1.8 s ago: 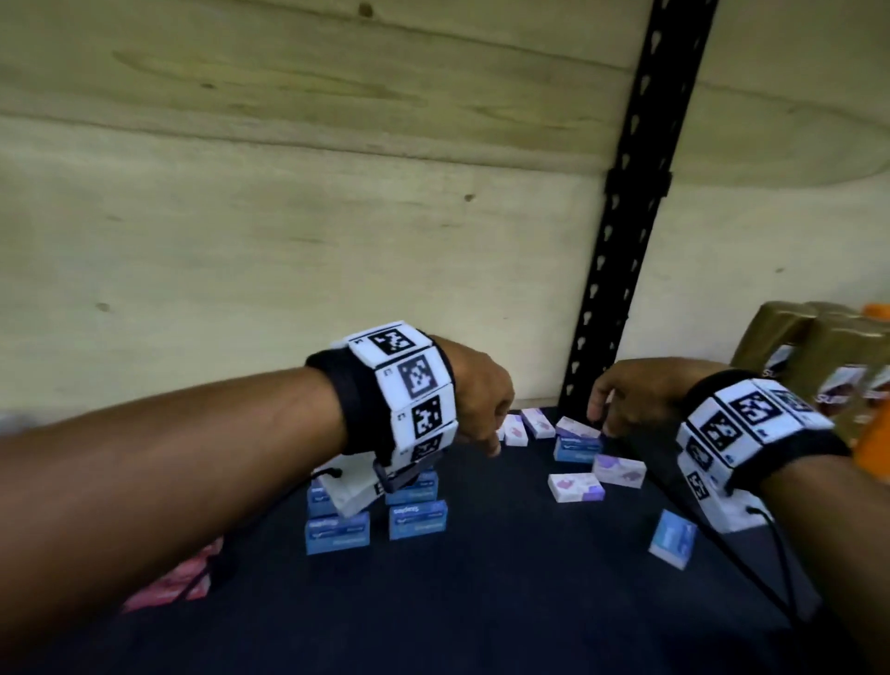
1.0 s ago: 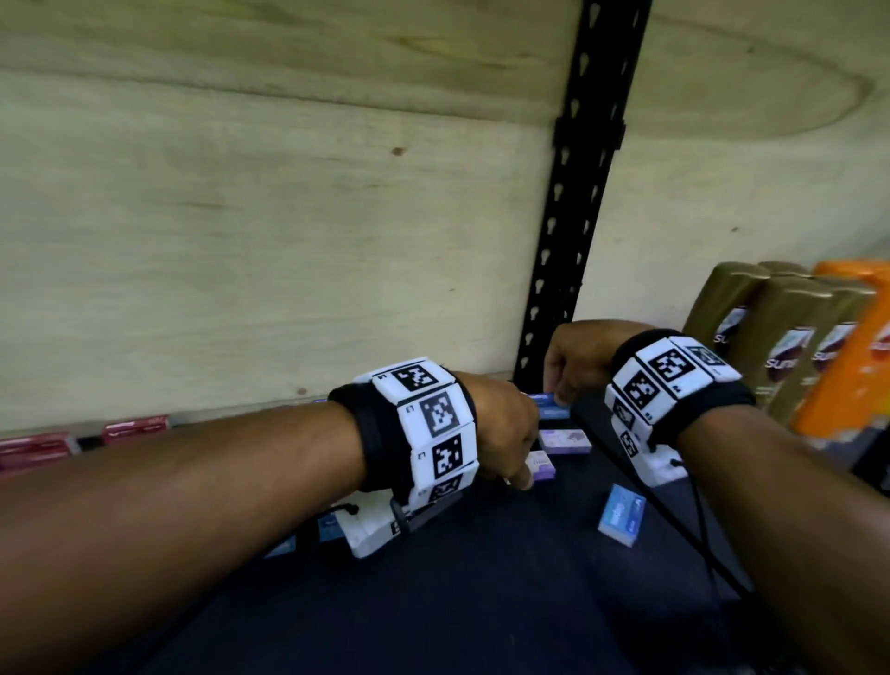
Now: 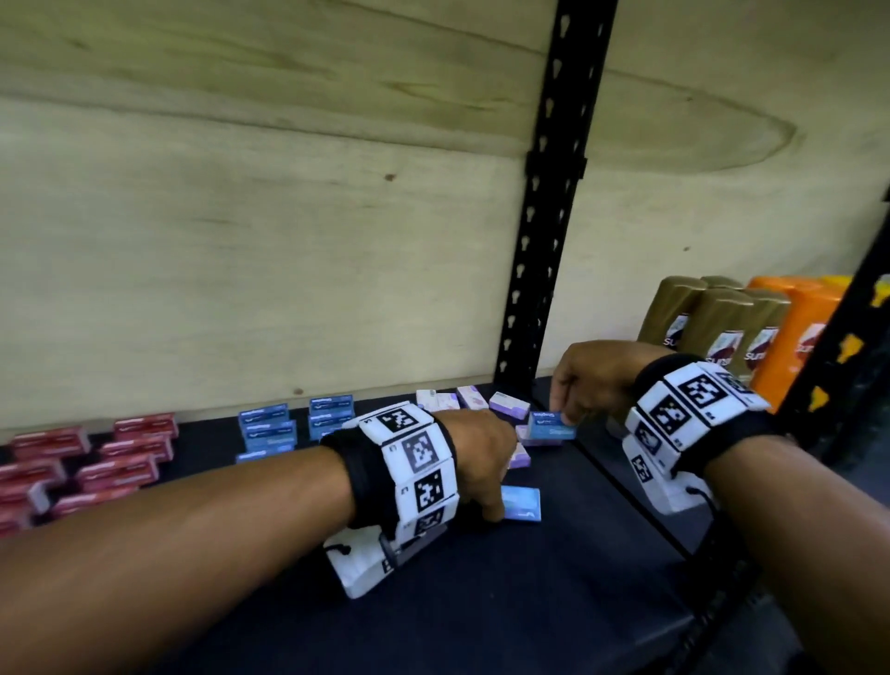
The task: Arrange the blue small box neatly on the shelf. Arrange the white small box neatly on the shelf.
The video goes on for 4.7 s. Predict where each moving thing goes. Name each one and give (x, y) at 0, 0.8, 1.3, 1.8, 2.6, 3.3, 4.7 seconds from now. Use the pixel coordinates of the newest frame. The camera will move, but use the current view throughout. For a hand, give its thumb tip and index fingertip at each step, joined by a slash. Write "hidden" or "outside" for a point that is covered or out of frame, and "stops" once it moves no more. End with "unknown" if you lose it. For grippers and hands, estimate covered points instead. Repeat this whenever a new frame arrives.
small blue staples box: (520, 504) (277, 528) (241, 565) (261, 562) (288, 550) (273, 569) hidden
small blue staples box: (551, 426) (412, 497) (361, 542) stops
small white and purple box: (427, 401) (427, 401) (427, 401) (427, 401) (427, 401) (427, 401) (415, 426)
small white and purple box: (473, 398) (473, 398) (473, 398) (473, 398) (473, 398) (473, 398) (497, 429)
small white and purple box: (509, 406) (509, 406) (509, 406) (509, 406) (509, 406) (509, 406) (530, 425)
left hand: (502, 511)/(485, 480) (277, 512)/(292, 496) (247, 570)/(279, 544) (212, 592)/(203, 568) (250, 584)/(242, 518) (398, 395)/(391, 382) (422, 438)/(407, 416)
right hand: (568, 419)/(557, 411) (420, 477)/(411, 480) (371, 534)/(366, 524) (376, 552)/(376, 530) (380, 552)/(380, 510) (489, 403)/(477, 386) (508, 446)/(497, 422)

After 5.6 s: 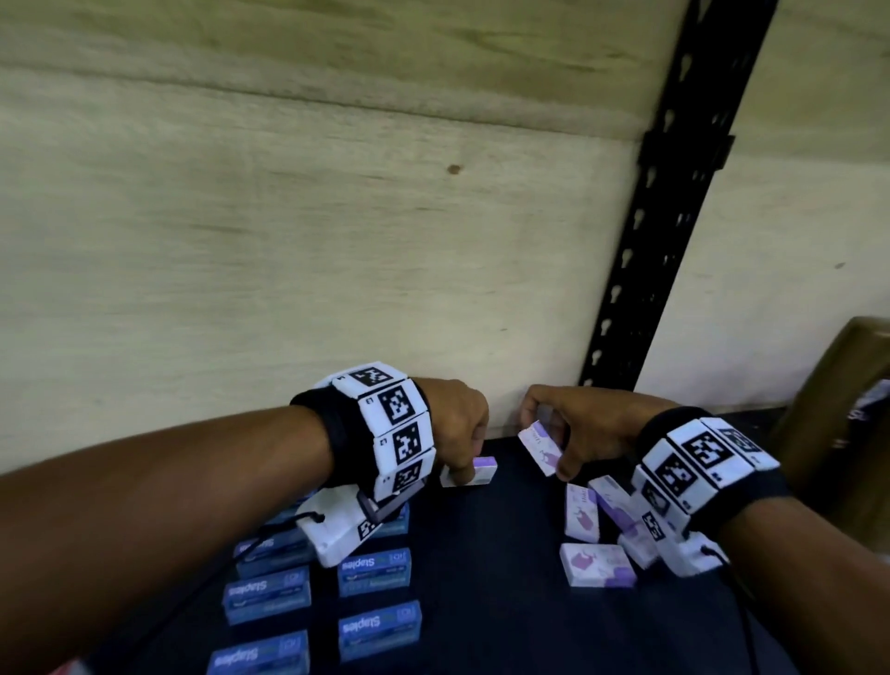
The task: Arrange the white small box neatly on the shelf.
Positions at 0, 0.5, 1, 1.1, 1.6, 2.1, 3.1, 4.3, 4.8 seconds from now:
small white and purple box: (471, 472) (471, 473) (481, 450) (483, 449) (481, 463) (475, 465) (476, 456) hidden hidden
left hand: (470, 476)/(475, 452) (476, 487)/(475, 438) (481, 448)/(503, 430) (483, 446)/(489, 423) (468, 465)/(450, 445) (464, 458)/(487, 446) (484, 458)/(466, 438) (549, 479)/(504, 443) (590, 525)/(553, 502)
right hand: (566, 477)/(530, 427) (552, 475)/(528, 442) (547, 455)/(538, 442) (546, 458)/(539, 443) (539, 462)/(539, 446) (544, 467)/(547, 456) (545, 453)/(541, 440) (602, 476)/(611, 457) (617, 518)/(637, 500)

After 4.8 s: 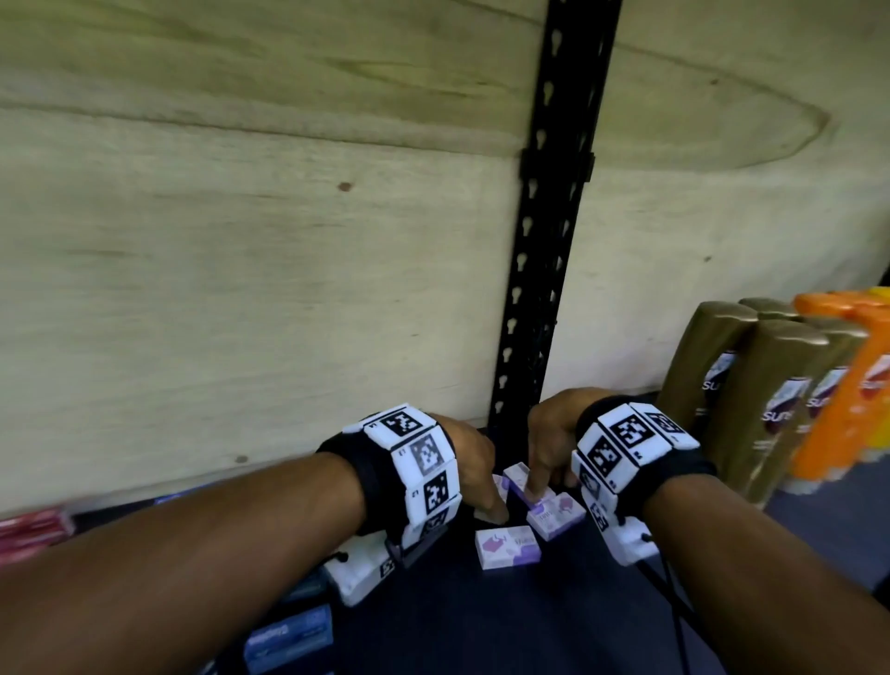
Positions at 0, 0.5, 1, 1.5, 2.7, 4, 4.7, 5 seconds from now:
small white and purple box: (499, 488) (424, 503) (415, 497) (410, 498) (415, 490) hidden hidden hidden
small white and purple box: (524, 482) (505, 478) (491, 481) (492, 481) (473, 470) stops
small white and purple box: (508, 547) (508, 547) (508, 547) (508, 547) (508, 547) (511, 546) (427, 540) (428, 543)
small white and purple box: (555, 515) (555, 515) (555, 515) (555, 515) (555, 515) (555, 516) (513, 506) (511, 505)
left hand: (503, 510)/(468, 493) (401, 492)/(407, 486) (386, 481)/(390, 484) (365, 489)/(437, 510) (403, 496)/(386, 478) (501, 566)/(468, 524) (423, 538)/(462, 529) (408, 541)/(439, 521)
right hand: (530, 501)/(550, 482) (527, 496)/(520, 475) (510, 494)/(495, 464) (502, 478)/(466, 484) (487, 468)/(486, 454) (577, 510)/(543, 485) (533, 519)/(512, 497) (529, 512)/(513, 497)

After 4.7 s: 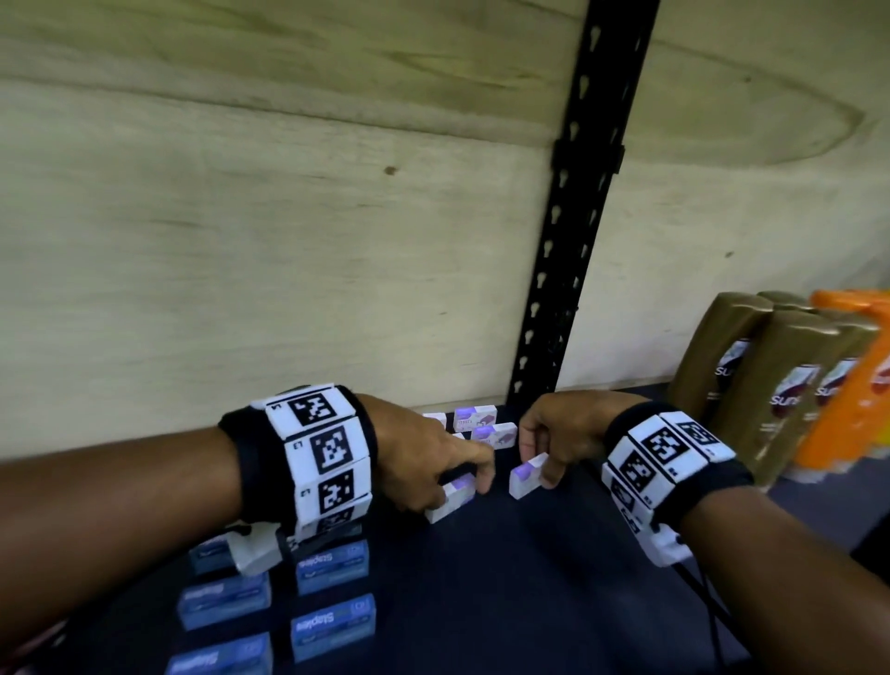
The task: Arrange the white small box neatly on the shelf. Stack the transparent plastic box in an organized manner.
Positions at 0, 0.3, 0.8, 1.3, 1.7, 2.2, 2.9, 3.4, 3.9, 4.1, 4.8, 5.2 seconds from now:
small white and purple box: (451, 497) (451, 500) (452, 481) (445, 478) (445, 478) hidden hidden hidden hidden hidden hidden hidden
small white and purple box: (528, 475) (527, 473) (510, 462) (506, 463) hidden hidden hidden hidden hidden hidden hidden hidden
left hand: (449, 492)/(483, 488) (434, 496)/(461, 481) (463, 479)/(439, 462) (418, 462)/(401, 432) (154, 460)/(133, 427) unknown
right hand: (546, 487)/(528, 467) (543, 481)/(529, 467) (521, 472)/(521, 454) (506, 468)/(507, 427) (276, 463)/(298, 427) outside unknown

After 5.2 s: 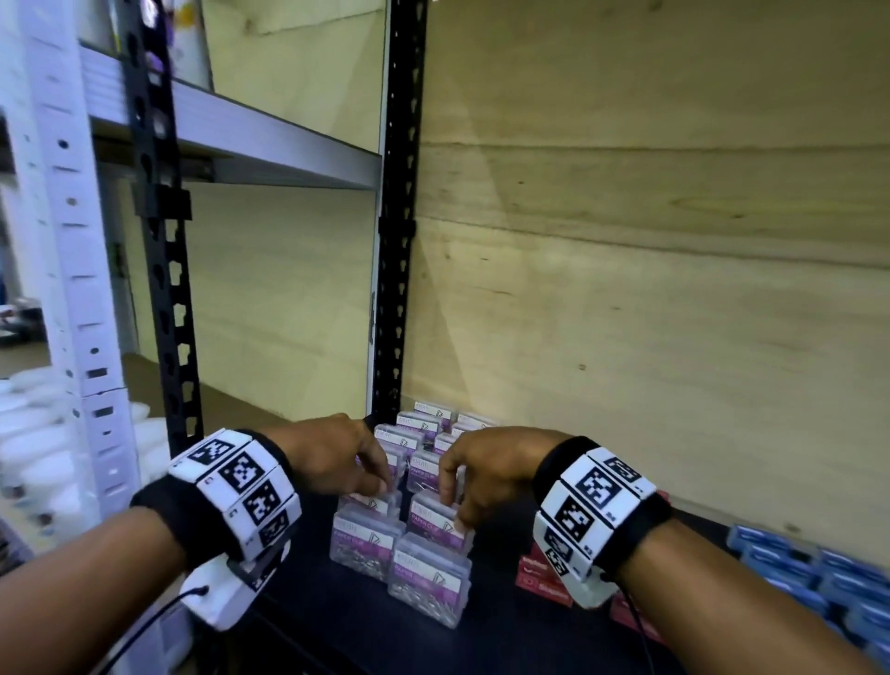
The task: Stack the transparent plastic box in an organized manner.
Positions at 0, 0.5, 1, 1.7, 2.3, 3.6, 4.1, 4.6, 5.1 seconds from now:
clear plastic box with purple label: (427, 582) (427, 582) (425, 582) (427, 568) stops
clear plastic box with purple label: (439, 522) (450, 543) (441, 537) (425, 529) hidden (439, 532) (439, 532) (433, 531) (430, 527)
clear plastic box with purple label: (381, 455) (381, 455) (381, 455) (381, 455) (381, 455) (389, 481) stops
clear plastic box with purple label: (426, 472) (426, 472) (426, 472) (426, 472) (426, 472) (445, 498) (448, 507) (439, 506) (434, 504)
left hand: (387, 488)/(399, 489) (357, 488)/(409, 506) (334, 570)/(408, 493) (353, 547)/(405, 502) (338, 517)/(403, 463) (381, 465)/(403, 469) (382, 497)/(409, 453) (337, 538)/(390, 467) (330, 537)/(390, 471)
right hand: (455, 530)/(445, 507) (467, 550)/(455, 524) (434, 608)/(461, 539) (430, 588)/(447, 537) (401, 542)/(438, 503) (445, 501)/(438, 484) (432, 503)/(433, 474) (432, 586)/(437, 503) (418, 586)/(442, 533)

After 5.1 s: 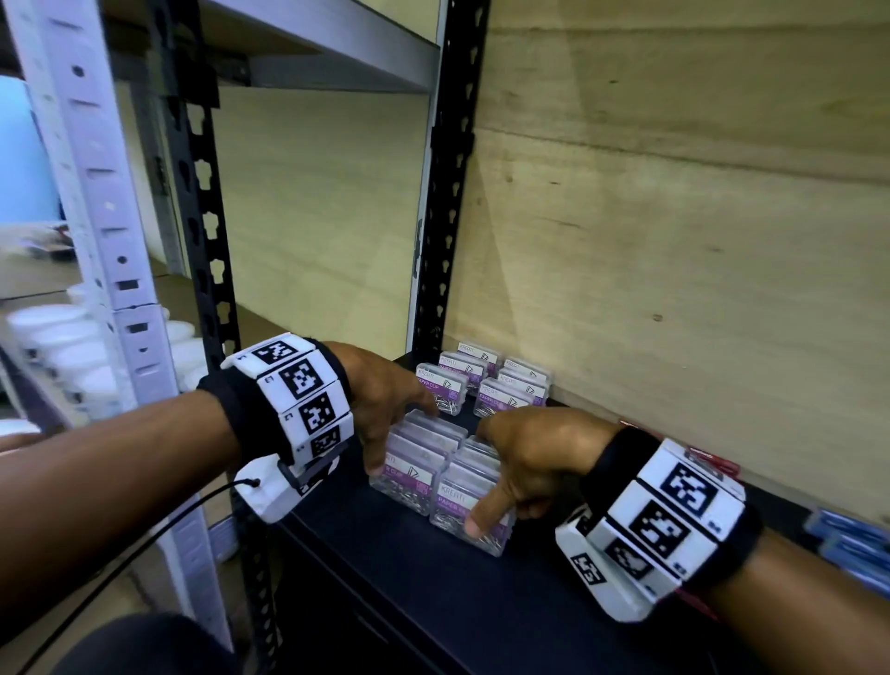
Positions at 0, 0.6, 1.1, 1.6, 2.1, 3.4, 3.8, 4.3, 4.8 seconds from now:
clear plastic box with purple label: (441, 387) (441, 387) (439, 386) (443, 398) (447, 415) stops
clear plastic box with purple label: (502, 398) (502, 398) (501, 404) (504, 415) (507, 433) (508, 446) stops
clear plastic box with purple label: (463, 366) (463, 366) (463, 366) (463, 366) (463, 366) (463, 366) (462, 373) (466, 385) (467, 405)
clear plastic box with purple label: (520, 384) (520, 384) (520, 384) (520, 384) (520, 384) (520, 384) (519, 391) (518, 402) (520, 429)
left hand: (370, 476)/(432, 413) (372, 457)/(436, 389) (439, 360)/(451, 360) (440, 377)/(456, 377) (440, 398)/(458, 404) (450, 388)/(463, 391) (465, 354)/(470, 354) (474, 369)/(478, 370) (472, 395)/(477, 397)
right hand: (462, 536)/(486, 482) (441, 493)/(477, 438) (512, 399)/(510, 380) (510, 414)/(508, 398) (512, 437)/(509, 423) (515, 416)/(514, 417) (524, 381)/(523, 368) (524, 400)/(523, 387) (525, 431)/(519, 416)

